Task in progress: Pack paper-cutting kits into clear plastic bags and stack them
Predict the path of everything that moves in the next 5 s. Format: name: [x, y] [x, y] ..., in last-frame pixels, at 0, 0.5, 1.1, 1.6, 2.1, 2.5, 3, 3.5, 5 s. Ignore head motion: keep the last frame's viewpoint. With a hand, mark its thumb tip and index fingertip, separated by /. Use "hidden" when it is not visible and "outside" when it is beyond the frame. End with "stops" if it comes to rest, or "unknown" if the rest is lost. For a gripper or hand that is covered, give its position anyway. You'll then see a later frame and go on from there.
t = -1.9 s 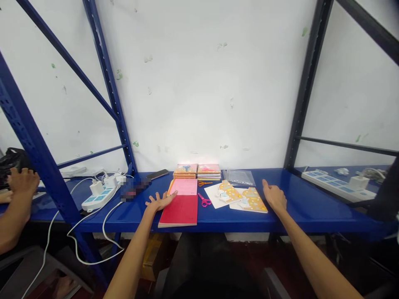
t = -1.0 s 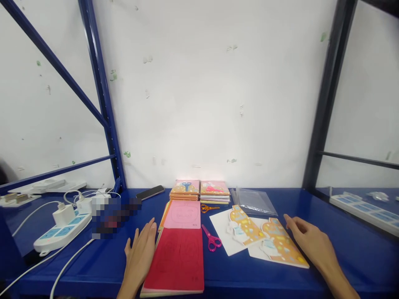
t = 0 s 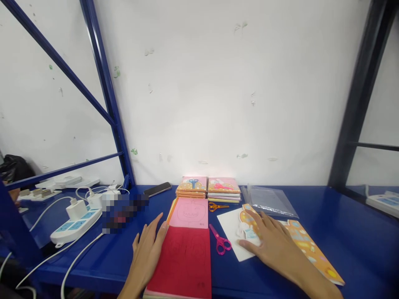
red paper stack: [182, 261] [187, 259] [183, 227] [223, 256] [229, 258] [228, 247] [219, 239] [214, 237] [193, 220]
orange rabbit cover card: [244, 229] [247, 231] [255, 221] [240, 236] [243, 244] [242, 239] [234, 247] [229, 244] [208, 225]
clear plastic bag: [271, 201] [271, 201] [271, 201] [271, 201] [271, 201] [271, 201] [271, 201] [271, 201] [253, 204]
left hand: [162, 225]/[161, 217] outside/[195, 248] [166, 250]/[179, 222] [222, 274]/[230, 251] [238, 290]/[231, 265] [211, 239]/[202, 223] [209, 242]/[202, 220] [212, 238]/[202, 227] [192, 224]/[184, 209]
right hand: [243, 238]/[247, 211] [246, 237]/[246, 209] [262, 211]/[260, 193] [257, 212]/[242, 206] [237, 237]/[239, 213] [243, 227]/[241, 202] [238, 251]/[228, 243] [233, 255]/[225, 245] [264, 209]/[277, 221]

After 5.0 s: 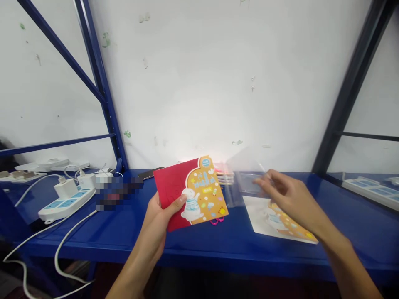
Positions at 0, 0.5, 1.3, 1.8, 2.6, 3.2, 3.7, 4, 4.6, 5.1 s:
red paper stack: [190, 193] [183, 189] [186, 193] [190, 197] [207, 209] [211, 208] [208, 213] [201, 211] [190, 208] [190, 209]
orange rabbit cover card: [204, 195] [198, 188] [199, 194] [202, 197] [207, 202] [209, 227] [207, 223] [199, 222] [189, 219] [188, 219]
clear plastic bag: [248, 176] [248, 174] [244, 175] [243, 182] [215, 205] [217, 212] [213, 214] [206, 214] [194, 213] [193, 214]
pink scissors: [217, 221] [217, 221] [217, 221] [217, 221] [217, 221] hidden hidden hidden [219, 215] [223, 212]
left hand: [190, 193]/[181, 183] [183, 189]/[173, 180] [184, 192]/[177, 182] [187, 195]/[182, 185] [193, 205]/[185, 193] [197, 196]/[195, 191] [197, 195]/[193, 189] [188, 191]/[186, 189] [178, 185]/[176, 185] [179, 188]/[176, 186]
right hand: [258, 181]/[269, 192] [272, 180]/[280, 195] [260, 183]/[245, 173] [257, 182]/[245, 174] [228, 202]/[220, 198] [223, 200]/[217, 199] [219, 196]/[214, 195] [229, 204]/[222, 185] [218, 218]/[222, 216] [223, 221]/[225, 208]

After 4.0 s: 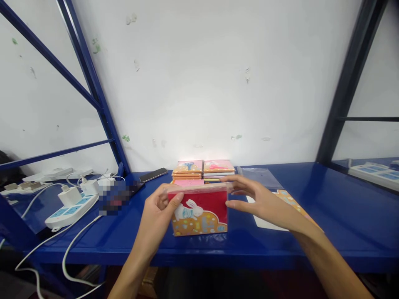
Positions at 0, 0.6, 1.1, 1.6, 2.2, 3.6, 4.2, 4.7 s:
red paper stack: [199, 210] [188, 207] [188, 208] [187, 208] [186, 209] [214, 226] [219, 242] [219, 243]
orange rabbit cover card: [198, 221] [187, 218] [186, 219] [187, 219] [186, 221] [216, 243] [222, 257] [221, 258]
clear plastic bag: [199, 213] [190, 212] [189, 213] [188, 213] [187, 213] [214, 227] [219, 244] [220, 244]
pink scissors: hidden [220, 212] [225, 209] [240, 178] [204, 187] [206, 244] [210, 257] [210, 256]
left hand: [185, 191]/[183, 189] [174, 185]/[173, 186] [175, 188]/[173, 187] [176, 190]/[172, 187] [177, 192]/[173, 188] [195, 201]/[191, 197] [195, 216]/[197, 216] [197, 214]/[202, 219]
right hand: [227, 201]/[220, 182] [219, 215]/[224, 213] [225, 218]/[225, 205] [232, 185]/[234, 176] [207, 185]/[196, 182] [223, 196]/[223, 199] [228, 215]/[228, 218] [226, 212]/[225, 215]

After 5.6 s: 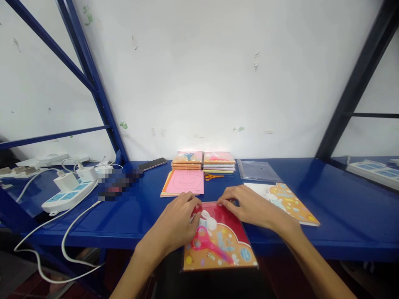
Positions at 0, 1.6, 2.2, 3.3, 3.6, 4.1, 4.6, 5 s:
red paper stack: [219, 233] [217, 233] [218, 233] [215, 232] [213, 226] [197, 198] [192, 146] [190, 155]
orange rabbit cover card: [220, 246] [218, 245] [219, 246] [215, 245] [214, 240] [198, 208] [190, 153] [189, 157]
clear plastic bag: [219, 234] [217, 234] [218, 234] [215, 233] [213, 228] [197, 199] [192, 147] [190, 155]
pink scissors: [209, 244] [208, 243] [209, 244] [208, 250] [206, 242] [192, 210] [187, 152] [186, 156]
left hand: [201, 211]/[206, 210] [195, 203]/[197, 207] [199, 201]/[201, 205] [200, 197]/[201, 195] [199, 197]/[201, 194] [176, 177]/[177, 174] [154, 174]/[159, 170] [171, 184]/[167, 179]
right hand: [221, 202]/[218, 209] [231, 197]/[226, 204] [219, 203]/[222, 203] [219, 198]/[221, 204] [219, 188]/[221, 197] [211, 199]/[208, 183] [200, 152]/[200, 154] [200, 165]/[209, 177]

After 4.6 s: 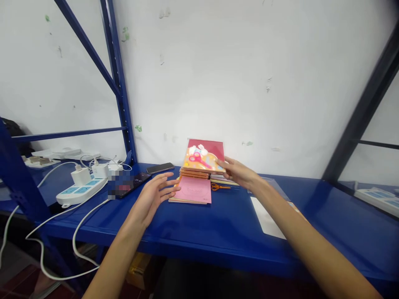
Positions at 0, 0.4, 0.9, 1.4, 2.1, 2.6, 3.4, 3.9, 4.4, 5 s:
red paper stack: [204, 154] [200, 162] stops
orange rabbit cover card: [277, 219] [277, 219] [277, 219] [277, 219] [277, 219] [277, 219] [277, 219] [277, 219] [277, 219] [294, 235]
clear plastic bag: [204, 155] [200, 162] stops
left hand: [170, 178]/[173, 174] [183, 189]/[179, 184] [173, 185]/[174, 180] [179, 186]/[180, 180] [176, 185]/[178, 176] [176, 186]/[178, 187] [196, 191]/[188, 177] [197, 189]/[191, 181] [197, 189]/[191, 184] [199, 190]/[194, 184]
right hand: [213, 161]/[211, 163] [210, 174]/[216, 187] [203, 192]/[212, 199] [204, 194]/[211, 198] [204, 194]/[211, 198] [204, 195]/[211, 200] [206, 179]/[206, 170] [234, 157]/[210, 163] [277, 176]/[285, 188] [285, 209]/[289, 212]

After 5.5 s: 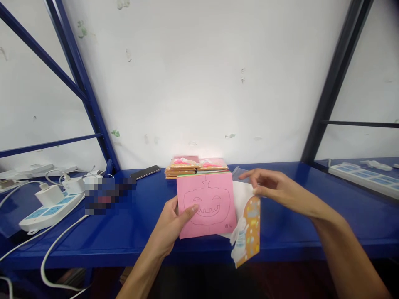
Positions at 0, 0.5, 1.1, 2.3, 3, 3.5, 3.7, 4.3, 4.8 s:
pink paper stack: [206, 205] [202, 196] [204, 199] [205, 200] [190, 192] [178, 187] [178, 187] [185, 192] [189, 197]
orange rabbit cover card: [246, 224] [217, 210] [215, 204] [217, 203] [209, 191] [194, 183] [195, 182] [200, 192] [203, 199]
clear plastic bag: [241, 174] [241, 174] [241, 174] [249, 183] [236, 169] [239, 173] [233, 173] [249, 185] [242, 190]
left hand: [201, 204]/[201, 193] [199, 199]/[196, 190] [202, 200]/[193, 187] [206, 202]/[200, 193] [194, 194]/[182, 178] [182, 188]/[173, 176] [181, 188]/[173, 176] [188, 193]/[182, 181] [188, 196]/[184, 183]
right hand: [250, 187]/[258, 191] [223, 192]/[223, 161] [218, 197]/[216, 163] [263, 188]/[268, 194] [252, 186]/[258, 196] [261, 178]/[273, 200] [257, 180]/[261, 183] [255, 168]/[240, 162] [244, 176]/[230, 170]

